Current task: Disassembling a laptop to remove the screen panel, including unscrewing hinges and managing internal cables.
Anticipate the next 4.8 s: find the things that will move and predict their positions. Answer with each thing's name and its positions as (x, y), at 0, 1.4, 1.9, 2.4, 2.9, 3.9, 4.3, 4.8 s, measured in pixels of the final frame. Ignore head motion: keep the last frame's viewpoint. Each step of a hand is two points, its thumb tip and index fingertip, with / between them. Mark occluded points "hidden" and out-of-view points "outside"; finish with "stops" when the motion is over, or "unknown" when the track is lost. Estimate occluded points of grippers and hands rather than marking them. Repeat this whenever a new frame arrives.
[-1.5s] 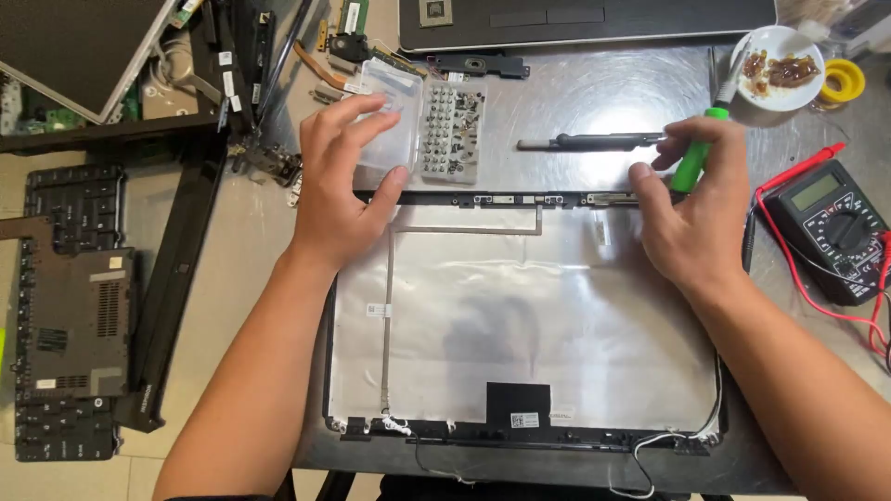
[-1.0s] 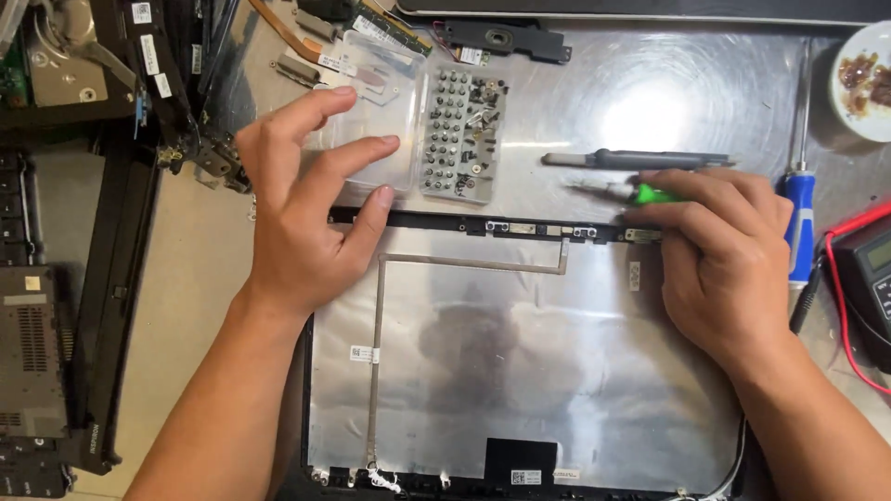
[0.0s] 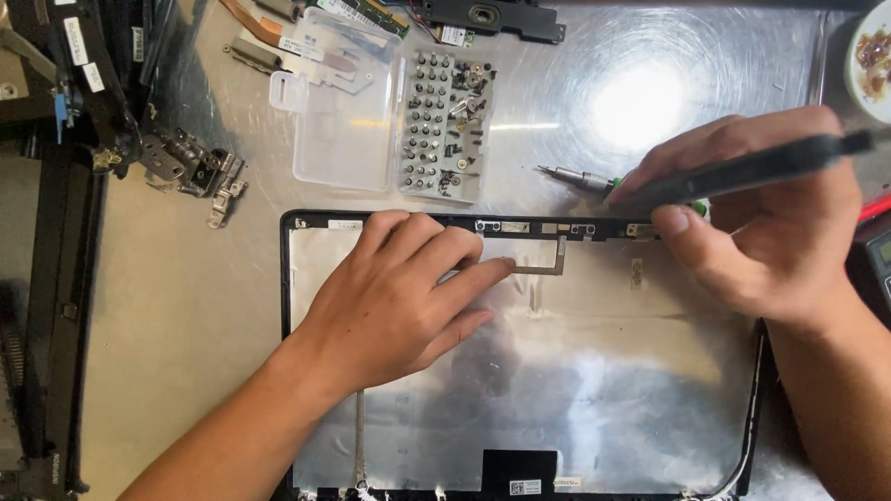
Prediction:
grey pen-shaped cleaning tool: (738, 171) (729, 125) (734, 202) (654, 242) (655, 248) (693, 246) (761, 232) (701, 246)
left hand: (486, 306)/(499, 266) (485, 305)/(493, 243) (483, 308)/(488, 246) (483, 309)/(484, 241) (481, 310)/(486, 244) (483, 305)/(478, 250) (470, 271)/(473, 228) (471, 268)/(477, 228)
right hand: (663, 212)/(730, 163) (673, 216)/(889, 113) (734, 207)/(707, 184) (613, 254)/(607, 236) (611, 243)/(611, 243) (637, 243)/(638, 224) (814, 262)/(764, 200) (692, 273)/(671, 243)

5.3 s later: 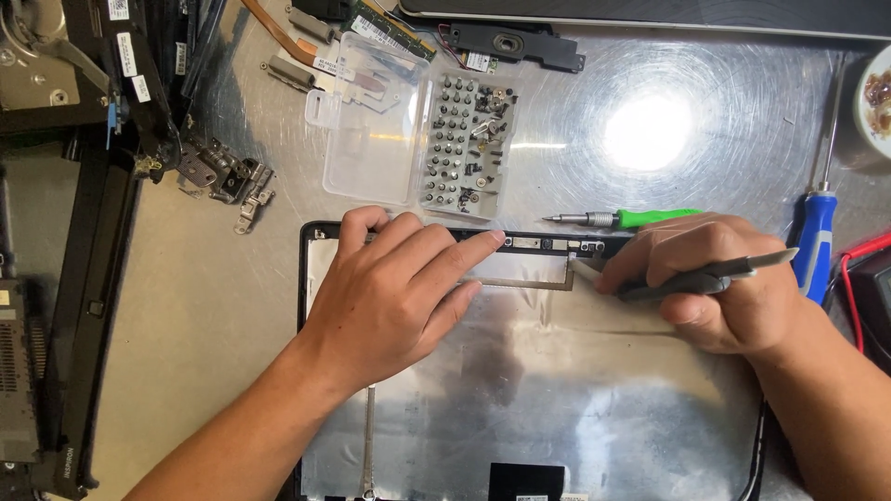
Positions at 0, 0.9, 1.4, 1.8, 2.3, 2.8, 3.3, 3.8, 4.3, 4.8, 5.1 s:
grey pen-shaped cleaning tool: (682, 284) (669, 297) (674, 287) (635, 303) (502, 282) (365, 293) outside outside (687, 409) (647, 397) (626, 394)
left hand: (473, 276)/(492, 238) (470, 274)/(490, 240) (445, 265)/(489, 241) (368, 290)/(388, 223) (332, 295)/(335, 227) (313, 268)/(332, 225) (353, 296)/(371, 272) (479, 328)/(499, 313) (576, 453)/(583, 427) (546, 372)/(577, 336) (578, 405)/(595, 343)
right hand: (678, 307)/(658, 275) (663, 325)/(645, 301) (664, 311)/(643, 284) (631, 337)/(620, 305) (489, 324)/(498, 290) (351, 324)/(340, 316) outside outside (676, 426)/(676, 389) (635, 418)/(619, 393) (587, 403)/(591, 374)

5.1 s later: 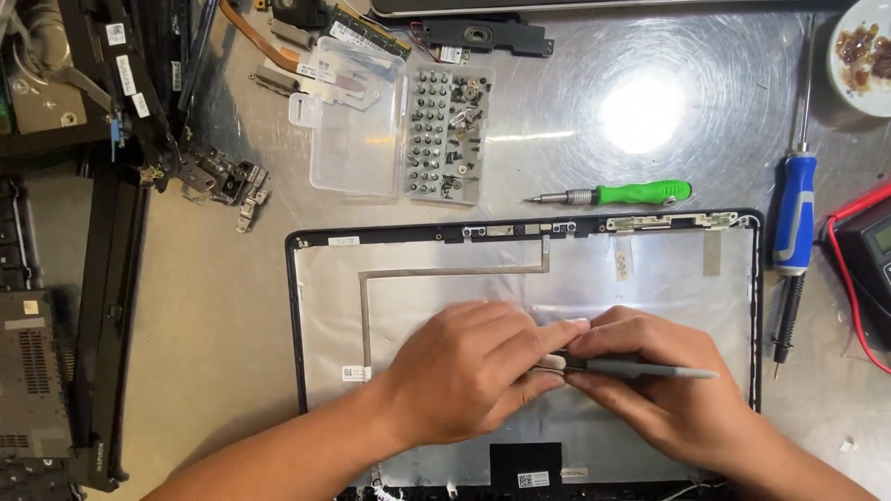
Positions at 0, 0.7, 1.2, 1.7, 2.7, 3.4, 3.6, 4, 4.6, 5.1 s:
grey pen-shaped cleaning tool: (613, 367) (600, 364) (588, 345) (704, 329) outside outside (875, 256) (799, 252) (836, 256) outside
left hand: (565, 380)/(578, 320) (556, 373)/(571, 339) (570, 375)/(571, 353) (548, 349)/(567, 289) (648, 221)/(645, 210) (643, 209)/(651, 234) (627, 214)/(644, 241) (637, 222)/(649, 241) (612, 231)/(642, 244) (621, 315)/(631, 244)
right hand: (579, 380)/(580, 352) (612, 389)/(597, 358) (618, 333)/(579, 324) (682, 308)/(700, 293) (847, 221)/(884, 219) (842, 229)/(858, 219) (836, 226)/(810, 228) (729, 246)/(744, 239) (816, 283)/(801, 237) (849, 256)/(866, 243)

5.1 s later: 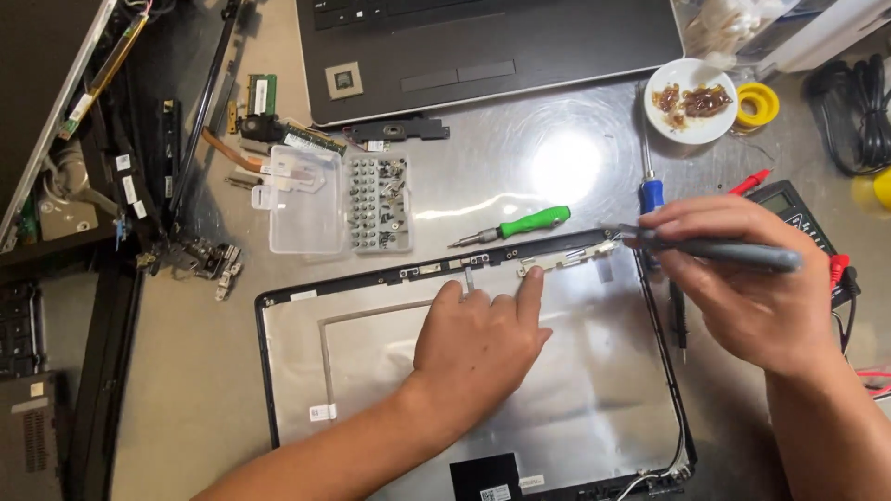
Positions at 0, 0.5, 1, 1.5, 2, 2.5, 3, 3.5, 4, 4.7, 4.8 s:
grey pen-shaped cleaning tool: (710, 249) (580, 240) (578, 244) (631, 192) (647, 223) (644, 227) (583, 240) (570, 248) (557, 246) (586, 249) (553, 254)
left hand: (543, 332)/(533, 270) (558, 367)/(530, 272) (558, 364)/(530, 270) (550, 337)/(532, 268) (548, 338)/(532, 269) (551, 337)/(534, 267) (544, 343)/(527, 271) (545, 344)/(530, 275) (542, 342)/(528, 270) (546, 351)/(534, 275) (544, 350)/(532, 277)
right hand: (661, 248)/(663, 236) (564, 259)/(566, 236) (561, 268)/(555, 236) (626, 211)/(635, 116) (649, 201)/(639, 176) (652, 201)/(652, 178) (584, 243)/(570, 238) (591, 255)/(609, 257) (615, 251)/(590, 253) (653, 241)/(628, 246) (624, 255)/(595, 253)

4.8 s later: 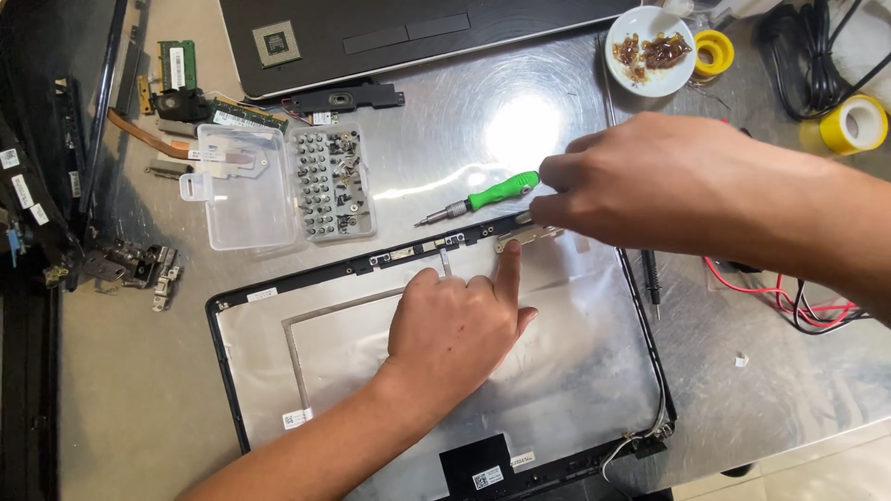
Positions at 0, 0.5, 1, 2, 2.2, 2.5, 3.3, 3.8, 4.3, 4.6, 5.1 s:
grey pen-shaped cleaning tool: (532, 216) (584, 191) (537, 204) (496, 222) (501, 220) (493, 225) (502, 211) (596, 209) (604, 163) (556, 189) (547, 210)
metal antenna strip with wires: (543, 232) (547, 229) (538, 231) (501, 244) (504, 242) (501, 244) (535, 233) (542, 230) (533, 232) (517, 234) (503, 243)
left hand: (528, 316)/(511, 242) (531, 313)/(513, 245) (530, 317)/(509, 238) (531, 312)/(510, 236) (531, 313)/(514, 237) (531, 317)/(513, 235) (532, 316)/(516, 237) (530, 313)/(512, 243) (530, 315)/(514, 241) (511, 287)/(506, 243) (529, 304)/(504, 244)
right hand: (605, 209)/(575, 210) (632, 190)/(632, 202) (588, 211)/(537, 202) (549, 214)/(547, 229) (564, 215)/(547, 218) (545, 225)/(534, 224) (574, 213)/(508, 202) (604, 185)/(577, 205) (556, 190)/(542, 166) (521, 209)/(516, 185) (492, 228)/(515, 213)

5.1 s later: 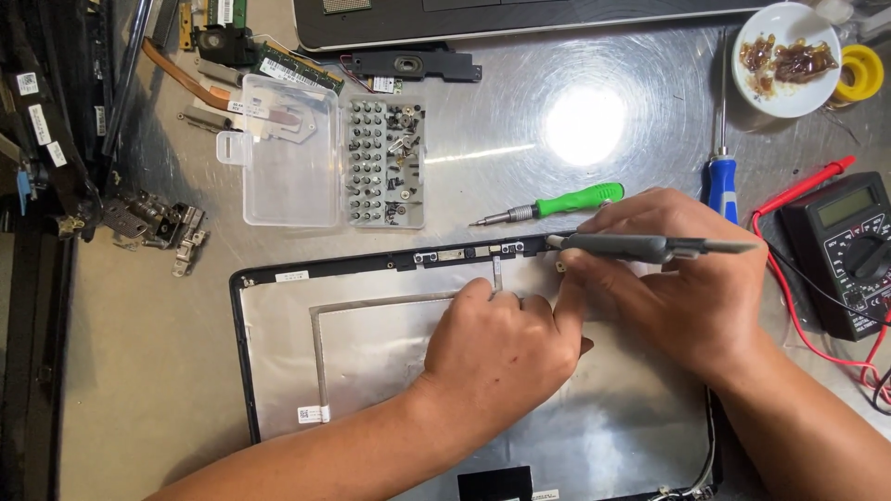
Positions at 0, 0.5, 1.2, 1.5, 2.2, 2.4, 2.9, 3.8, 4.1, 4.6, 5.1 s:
grey pen-shaped cleaning tool: (640, 248) (597, 248) (801, 193) (761, 190) (883, 187) (793, 278) (713, 264) (714, 256) (726, 247) (725, 250) (754, 329)
metal antenna strip with wires: (564, 264) (565, 265) (621, 255) (620, 255) (628, 251) (627, 246) (610, 242) (610, 233) (610, 236) (615, 235) (635, 233)
left hand: (580, 336)/(567, 267) (567, 322)/(546, 316) (578, 345)/(576, 266) (578, 345)/(576, 267) (585, 343)/(578, 255) (584, 337)/(580, 246) (585, 344)/(554, 296) (593, 342)/(576, 240) (586, 337)/(574, 239) (592, 337)/(573, 241) (622, 350)/(607, 283)
right hand: (565, 255)/(599, 244) (577, 260)/(558, 226) (735, 216)/(757, 177) (712, 224)/(721, 192) (777, 201)/(823, 180) (753, 232)/(733, 242) (650, 240)/(663, 232) (651, 240)/(658, 235) (660, 239)/(668, 231) (658, 246)/(658, 237) (737, 349)/(758, 319)

